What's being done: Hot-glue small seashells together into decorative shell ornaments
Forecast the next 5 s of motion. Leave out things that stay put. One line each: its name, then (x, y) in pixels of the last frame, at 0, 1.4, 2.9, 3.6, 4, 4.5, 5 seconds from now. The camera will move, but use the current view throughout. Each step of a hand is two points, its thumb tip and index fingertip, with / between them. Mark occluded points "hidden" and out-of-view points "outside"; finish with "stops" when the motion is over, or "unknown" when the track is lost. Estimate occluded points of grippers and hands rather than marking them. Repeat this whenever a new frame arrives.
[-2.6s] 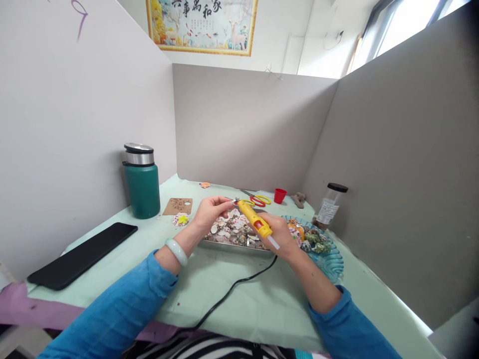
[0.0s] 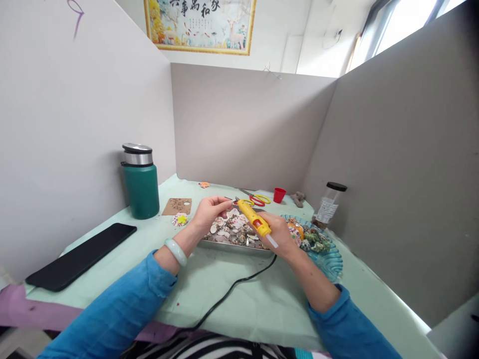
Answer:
yellow hot glue gun: (254, 217) (253, 219) (251, 237) stops
small white and brown seashell: (234, 202) (233, 203) (221, 200) (228, 199) (236, 203) (239, 205) (240, 207)
small white seashell: hidden hidden hidden (237, 203) (243, 205) (245, 208) (245, 208)
left hand: (234, 204)/(232, 206) (234, 204)/(232, 206) (223, 196)/(221, 198) (228, 199)/(227, 201) (235, 204)/(234, 207) (241, 207)/(238, 209) (241, 210)/(240, 210)
right hand: (257, 226)/(251, 222) (256, 229)/(250, 224) (228, 220)/(227, 221) (243, 204)/(242, 207) (247, 204)/(243, 207) (249, 203)/(250, 211) (250, 203)/(251, 211)

